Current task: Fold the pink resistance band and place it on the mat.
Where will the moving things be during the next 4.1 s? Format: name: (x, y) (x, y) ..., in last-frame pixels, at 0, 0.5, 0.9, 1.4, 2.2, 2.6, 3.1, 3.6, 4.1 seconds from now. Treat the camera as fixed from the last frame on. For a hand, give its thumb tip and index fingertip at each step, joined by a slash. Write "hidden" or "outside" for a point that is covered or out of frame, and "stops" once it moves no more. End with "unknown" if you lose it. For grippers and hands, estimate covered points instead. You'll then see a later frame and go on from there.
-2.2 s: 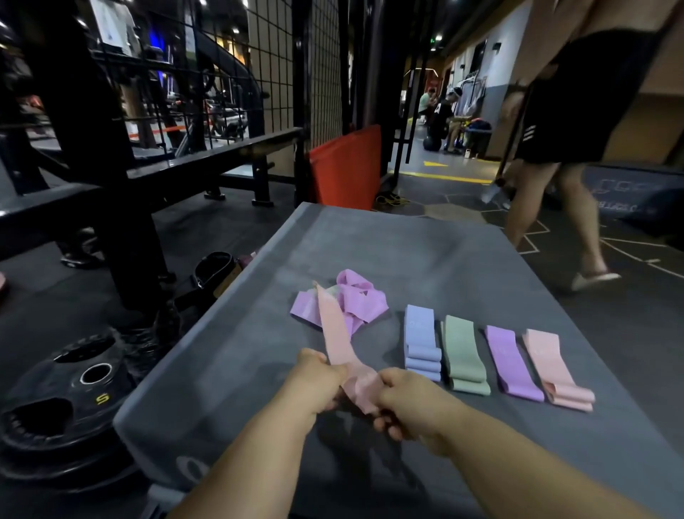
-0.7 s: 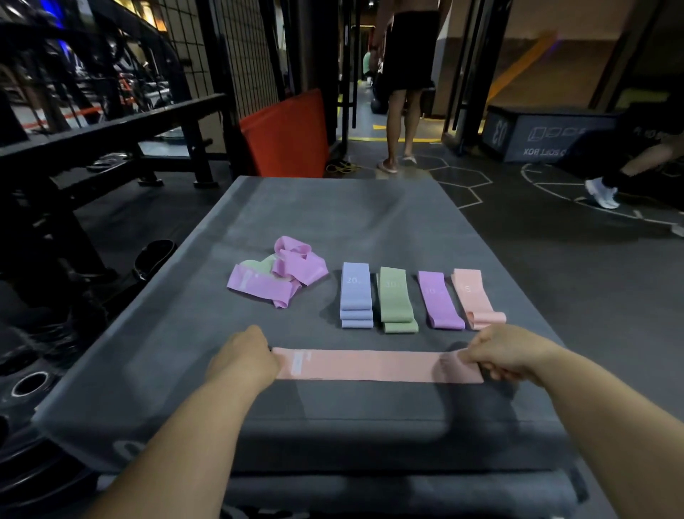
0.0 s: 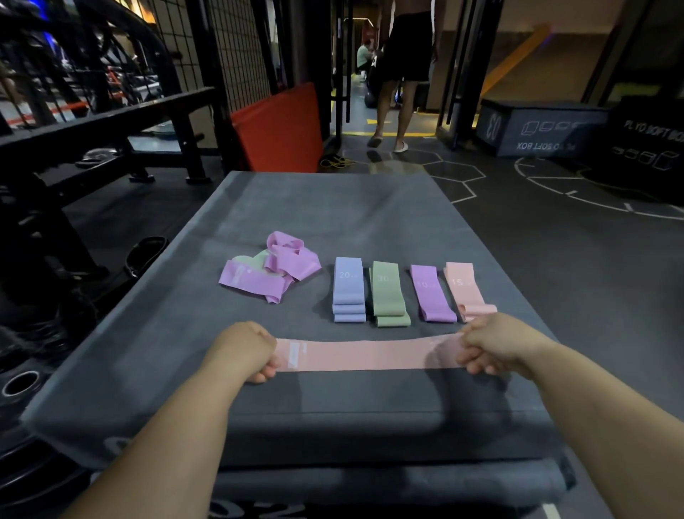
pink resistance band: (369, 354) (363, 343) (358, 354) (361, 364) (380, 358) (401, 356) (414, 361) stops
left hand: (265, 338)/(273, 346) (276, 333)/(268, 337) (263, 351)/(255, 343) (261, 359)/(256, 343) (376, 363)/(361, 316) (371, 369)/(362, 317) (379, 373)/(373, 348) (386, 373)/(375, 352) (372, 354)/(377, 344)
right hand: (467, 342)/(459, 347) (447, 334)/(451, 337) (450, 359)/(451, 342) (450, 373)/(450, 359) (376, 331)/(372, 340) (425, 339)/(413, 323) (457, 352)/(444, 339) (465, 357)/(455, 350) (468, 356)/(458, 352)

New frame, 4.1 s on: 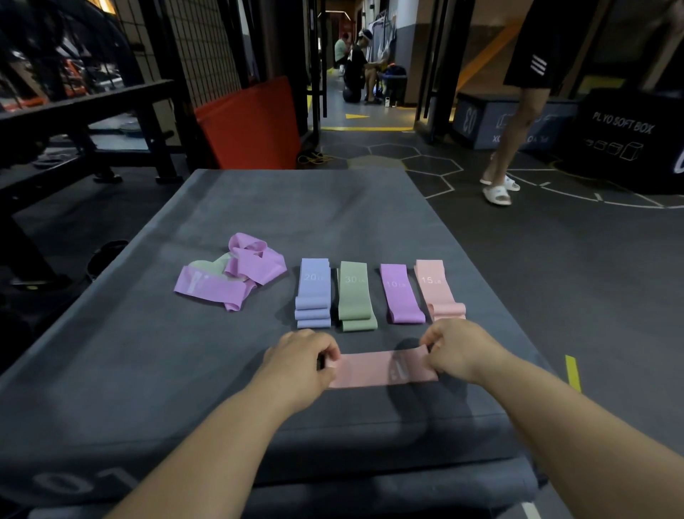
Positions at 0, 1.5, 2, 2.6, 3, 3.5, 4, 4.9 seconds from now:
pink resistance band: (381, 368) (392, 342) (410, 332) (444, 283) (443, 283) (437, 288) stops
left hand: (335, 362)/(341, 351) (366, 383)/(359, 371) (395, 375)/(397, 368) (434, 313)/(443, 310) (437, 301)/(433, 292) (437, 303)/(436, 297) (435, 307)/(436, 298) (434, 301)/(438, 296)
right hand: (436, 359)/(426, 355) (422, 325)/(425, 314) (426, 302)/(422, 298) (447, 271)/(439, 240) (446, 273)/(436, 246) (438, 278)/(427, 258) stops

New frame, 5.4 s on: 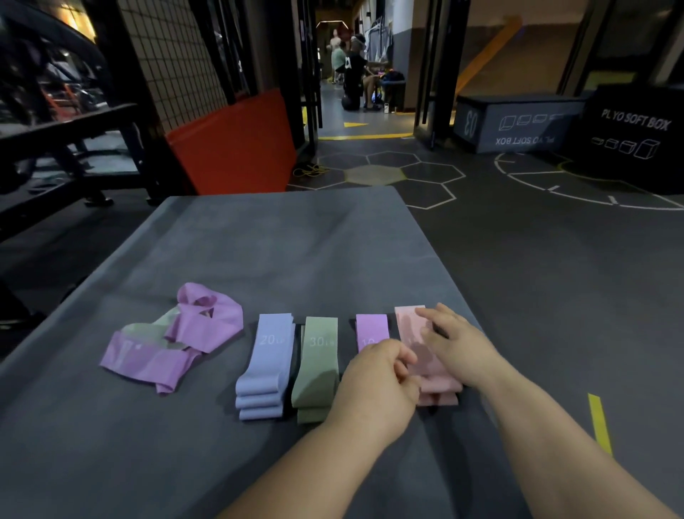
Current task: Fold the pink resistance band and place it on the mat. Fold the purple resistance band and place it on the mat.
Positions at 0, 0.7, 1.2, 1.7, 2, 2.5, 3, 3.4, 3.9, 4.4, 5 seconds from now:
purple resistance band: (205, 318) (205, 318) (199, 308) (200, 317) (183, 346) (231, 453) (328, 474) (352, 456) (305, 458) (328, 466) (315, 455)
left hand: (414, 369)/(420, 358) (172, 453)/(171, 428) (138, 442)/(149, 425) (135, 434)/(151, 423) (115, 403)/(144, 426) (169, 444)/(162, 445) (220, 466)/(221, 406) (251, 480)/(256, 423) (254, 514)/(220, 517) (212, 494)/(161, 511) (165, 460)/(112, 507)
right hand: (423, 328)/(412, 306) (219, 437)/(204, 424) (158, 363)/(162, 330) (179, 339)/(187, 320) (127, 415)/(123, 429) outside outside (424, 509)/(428, 475) (331, 487)/(335, 470) (385, 475)/(392, 451) (430, 464)/(435, 469)

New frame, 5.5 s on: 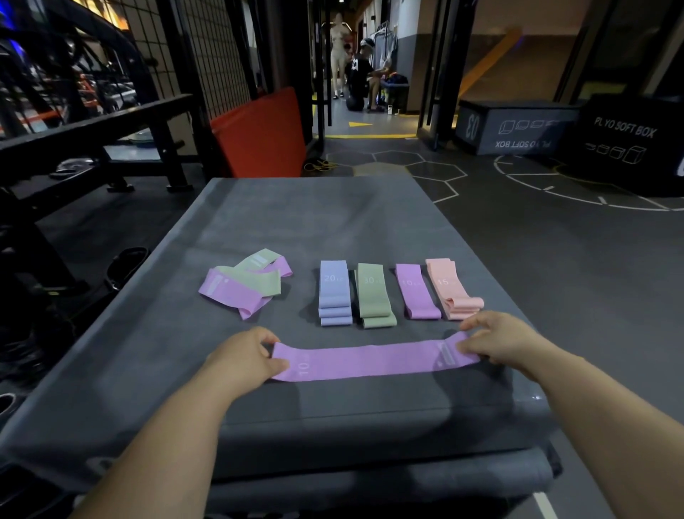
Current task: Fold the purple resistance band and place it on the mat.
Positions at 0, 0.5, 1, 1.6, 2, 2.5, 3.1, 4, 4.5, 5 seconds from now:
purple resistance band: (372, 360) (368, 352) (357, 343) (344, 372) (345, 368) (375, 362) (393, 362) (399, 365) (397, 365) (403, 340)
left hand: (284, 360)/(278, 348) (265, 351)/(271, 349) (262, 329)/(247, 340) (245, 367)/(234, 363) (291, 348)/(274, 324) (380, 357)/(356, 317) (366, 374)/(361, 324) (363, 355)/(361, 354) (349, 360)/(356, 337) (364, 359)/(368, 358)
right hand: (462, 347)/(458, 333) (465, 344)/(469, 345) (440, 331)/(448, 339) (436, 369)/(436, 364) (396, 349)/(384, 337) (366, 334)/(368, 348) (425, 353)/(419, 336) (438, 361)/(440, 351) (439, 354)/(443, 354) (441, 312)/(450, 307)

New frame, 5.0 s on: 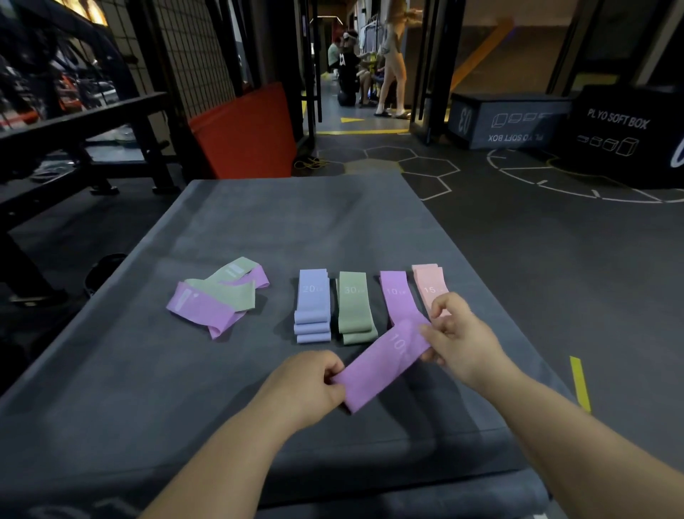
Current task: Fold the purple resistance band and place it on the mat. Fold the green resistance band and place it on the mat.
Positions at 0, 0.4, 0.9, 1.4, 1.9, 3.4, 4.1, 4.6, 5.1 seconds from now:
purple resistance band: (383, 362) (397, 338) (410, 291) (405, 300) stops
green resistance band: (228, 287) (228, 287) (228, 287) (228, 287) (228, 287) (228, 287) (223, 283) (229, 304) (242, 330)
left hand: (341, 383)/(345, 382) (374, 376)/(370, 372) (402, 321)/(392, 320) (398, 313)/(400, 308) (399, 322)/(400, 317) (311, 305)/(311, 310) (218, 323)/(213, 324) (209, 325)/(211, 323) (246, 337)/(226, 328)
right hand: (425, 328)/(434, 324) (424, 302)/(414, 299) (422, 260)/(405, 262) (413, 273)/(397, 275) (413, 271)/(397, 274) (361, 261)/(358, 261) (243, 303)/(238, 293) (250, 337)/(245, 323) (258, 385)/(241, 371)

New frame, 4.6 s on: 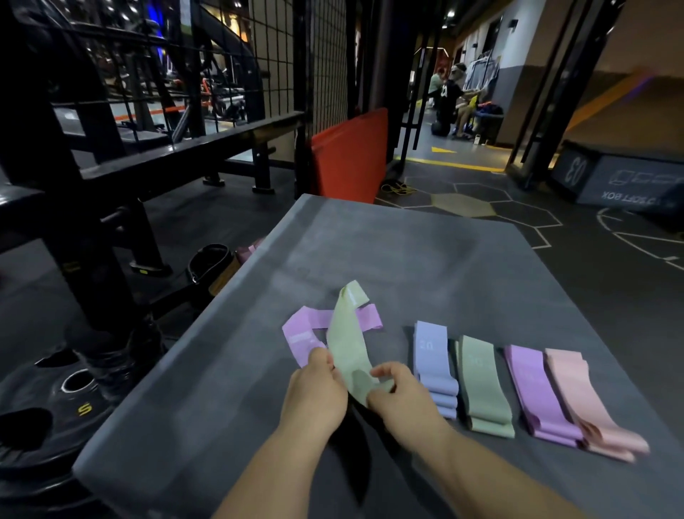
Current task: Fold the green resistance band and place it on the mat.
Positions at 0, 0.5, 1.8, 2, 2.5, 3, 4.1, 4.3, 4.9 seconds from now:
green resistance band: (349, 345) (365, 381) (462, 485) (460, 486) (451, 488) (461, 500) (518, 501) (522, 504) (521, 507)
left hand: (332, 365)/(331, 362) (369, 390)/(347, 373) (367, 444)/(336, 421) (366, 446)/(332, 443) (341, 422)/(329, 422) (396, 449)/(388, 432) outside/(468, 461) outside/(476, 473) outside/(475, 486)
right hand: (373, 392)/(368, 373) (392, 464)/(372, 438) outside/(578, 508) outside/(578, 512) outside/(569, 514) (543, 498)/(538, 482) (575, 507)/(563, 473) (582, 517)/(569, 482) outside/(567, 480)

